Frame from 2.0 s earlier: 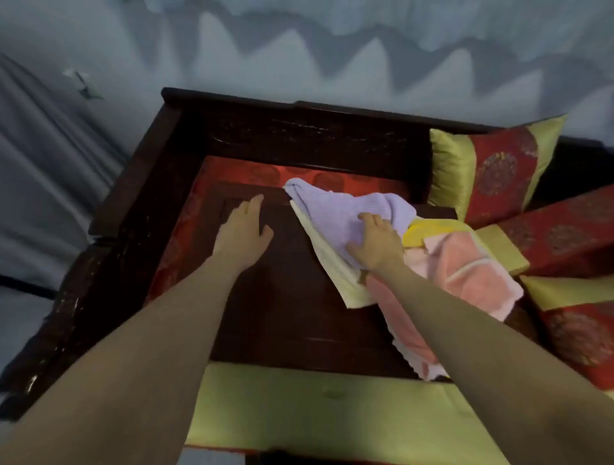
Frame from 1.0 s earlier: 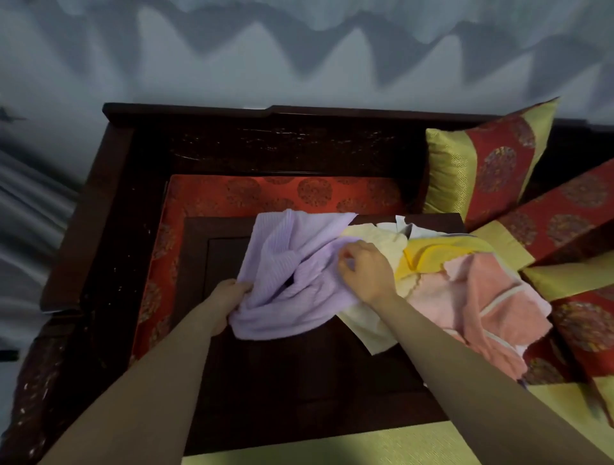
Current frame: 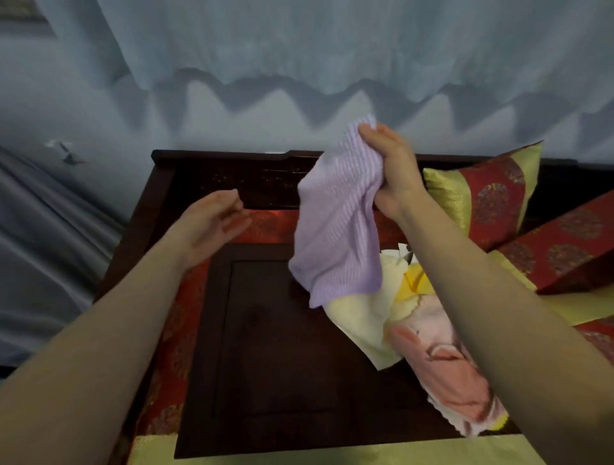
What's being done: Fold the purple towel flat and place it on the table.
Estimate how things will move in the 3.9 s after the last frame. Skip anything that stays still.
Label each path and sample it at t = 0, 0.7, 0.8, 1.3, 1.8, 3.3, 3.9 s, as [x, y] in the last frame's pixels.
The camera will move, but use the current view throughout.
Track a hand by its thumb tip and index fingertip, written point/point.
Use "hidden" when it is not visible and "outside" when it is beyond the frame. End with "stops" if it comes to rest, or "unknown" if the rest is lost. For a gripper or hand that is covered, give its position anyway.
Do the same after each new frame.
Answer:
purple towel: [338, 221] [300, 185] [282, 190] [288, 367] [294, 369] [283, 367] [301, 168]
left hand: [238, 190]/[240, 193] [178, 197]/[236, 200] [172, 201]/[226, 206] [220, 386]/[231, 383] [284, 310]/[277, 312] [198, 325]/[189, 332] [205, 141]/[198, 137]
right hand: [353, 134]/[354, 135] [381, 66]/[365, 65] [385, 95]/[367, 95] [342, 395]/[367, 394] [300, 304]/[301, 277] [292, 306]/[299, 305] [399, 125]/[416, 133]

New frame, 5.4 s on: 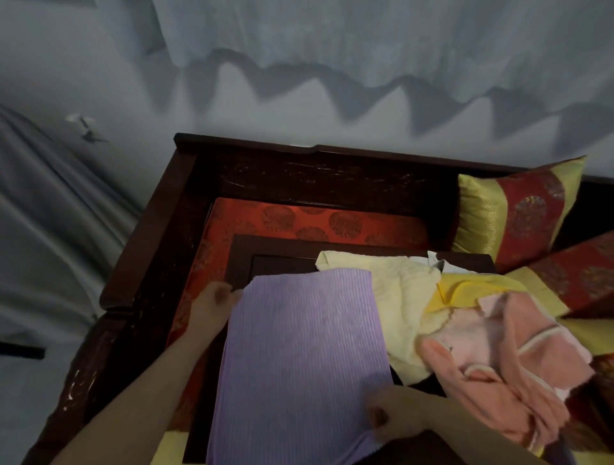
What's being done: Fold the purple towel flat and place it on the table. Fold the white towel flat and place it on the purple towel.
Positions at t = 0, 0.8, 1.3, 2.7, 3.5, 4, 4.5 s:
purple towel: [299, 369] [306, 347] [316, 304] [289, 320] [318, 364] stops
cream white towel: [403, 302] [403, 302] [403, 302] [403, 302] [391, 302] [401, 299] [509, 237]
left hand: [244, 294]/[236, 294] [253, 319]/[247, 299] [244, 384]/[243, 373] [252, 345]/[248, 311] [288, 324]/[278, 298] [361, 270]/[352, 276] [403, 203]/[397, 226]
right hand: [369, 431]/[370, 418] [364, 423]/[368, 416] [361, 276]/[365, 277] [309, 374]/[318, 326] [420, 276]/[415, 275] [416, 269]/[426, 273] [473, 146]/[494, 146]

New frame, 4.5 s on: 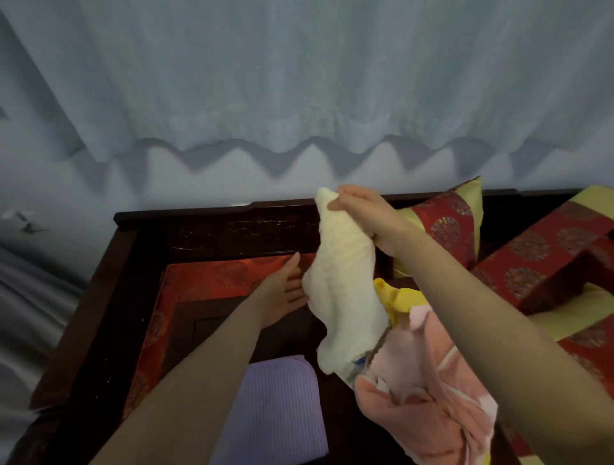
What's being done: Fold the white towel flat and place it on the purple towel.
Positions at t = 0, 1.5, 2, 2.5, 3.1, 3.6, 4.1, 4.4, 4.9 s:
cream white towel: [343, 286] [192, 261] [190, 270] [192, 328] [257, 383] [267, 362] [253, 342] [283, 379] [286, 380]
left hand: [303, 255]/[309, 273] [156, 163]/[168, 153] [144, 148]/[142, 151] [114, 325]/[135, 286] [192, 358]/[204, 350] [211, 322]/[210, 319] [212, 350]/[214, 345] [247, 328]/[249, 325] [241, 338]/[241, 333]
right hand: [327, 208]/[340, 207] [272, 229]/[260, 261] [251, 256]/[246, 254] [341, 334]/[334, 300] [321, 343]/[323, 342] [315, 307]/[311, 286] [361, 355]/[339, 350] [350, 328]/[356, 333] [344, 326]/[352, 336]

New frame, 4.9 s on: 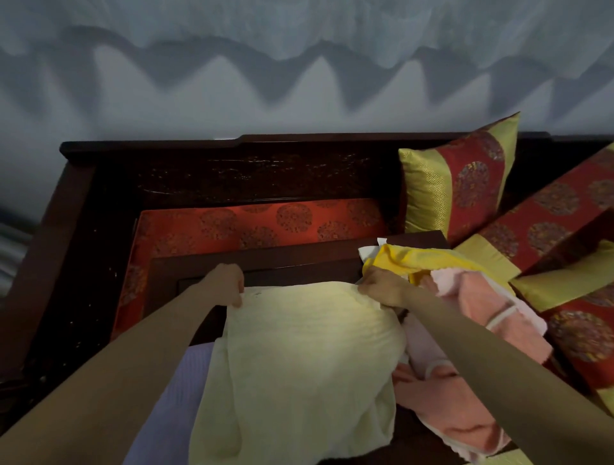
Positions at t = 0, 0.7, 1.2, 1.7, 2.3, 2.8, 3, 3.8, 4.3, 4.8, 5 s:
cream white towel: [305, 369] [302, 372] [306, 366] hidden [282, 350] [275, 289] [276, 288] [213, 391] [216, 354] [194, 364] [194, 364]
yellow towel: [417, 261] [417, 261] [417, 261] [417, 261] [417, 261] [417, 261] [417, 261] hidden hidden [396, 266] [424, 252]
left hand: [236, 302]/[236, 295] [233, 294]/[232, 293] [201, 253]/[203, 250] [112, 188]/[119, 152] [209, 373]/[212, 368] [209, 271]/[192, 273] [223, 283]/[198, 293] [165, 410]/[131, 412] [185, 354]/[127, 330] [200, 350]/[176, 322] [245, 344]/[234, 309]
right hand: [361, 288]/[367, 298] [364, 307]/[364, 291] [401, 259]/[414, 249] [426, 190]/[444, 169] [388, 351]/[381, 342] [337, 248]/[346, 241] [337, 272]/[353, 263] [294, 307]/[301, 294] [262, 344]/[260, 307] [422, 261]/[418, 232] [456, 225]/[459, 226]

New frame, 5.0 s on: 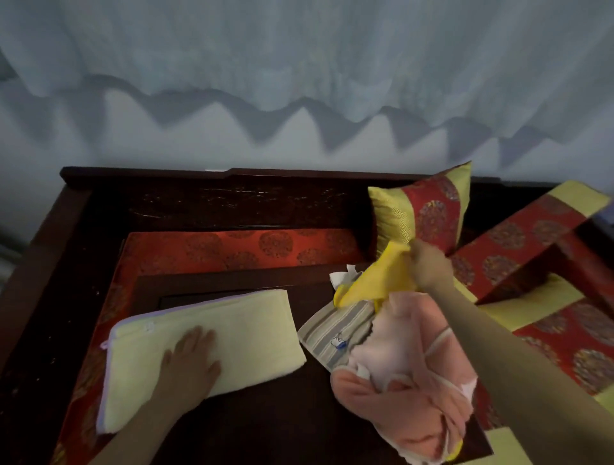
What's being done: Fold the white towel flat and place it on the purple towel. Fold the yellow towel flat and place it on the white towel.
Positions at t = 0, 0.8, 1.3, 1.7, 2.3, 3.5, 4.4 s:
yellow towel: [382, 276] [494, 141] [384, 320] [391, 311] [321, 70] [265, 344] [257, 293]
left hand: [220, 356]/[211, 324] [432, 304]/[429, 285] [319, 234]/[330, 239] [337, 244]/[332, 230] outside [206, 269]/[199, 261] [200, 253]/[205, 258]
right hand: [408, 254]/[412, 254] outside [366, 252]/[357, 267] [351, 209]/[353, 232] [454, 52]/[479, 49] [299, 258]/[301, 261] [309, 251]/[307, 260]

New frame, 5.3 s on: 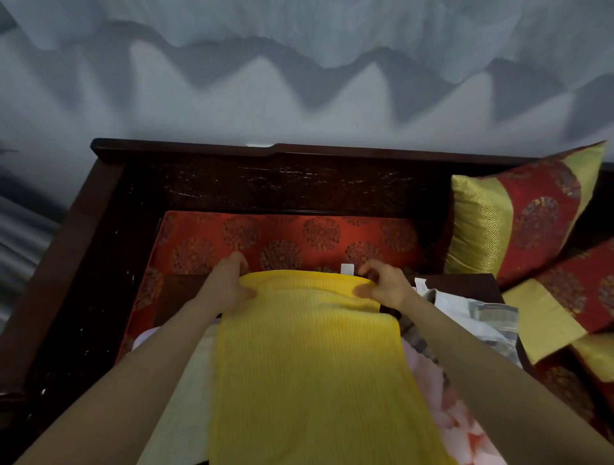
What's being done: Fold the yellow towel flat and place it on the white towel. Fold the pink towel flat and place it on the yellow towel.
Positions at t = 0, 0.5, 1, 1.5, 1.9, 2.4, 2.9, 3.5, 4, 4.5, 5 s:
yellow towel: [315, 374] [318, 381] [318, 384] [324, 348] [290, 123] [258, 374] [267, 321] [269, 312] [253, 305] [225, 387] [238, 389]
left hand: [256, 290]/[248, 276] [257, 294]/[247, 294] [263, 302]/[260, 299] [227, 217]/[225, 208] [95, 26]/outside [129, 438]/[154, 417] [186, 281]/[191, 282] [212, 284]/[183, 305] [179, 278]/[171, 263] [177, 378]/[144, 334] [195, 394]/[181, 343]
right hand: [356, 291]/[359, 277] [351, 294]/[355, 286] [353, 300]/[357, 298] [406, 208]/[415, 205] [485, 42]/[505, 28] [400, 363]/[397, 361] [339, 263]/[336, 266] [314, 278]/[340, 266] [320, 268]/[329, 263] [276, 371]/[275, 322] [289, 387]/[303, 336]

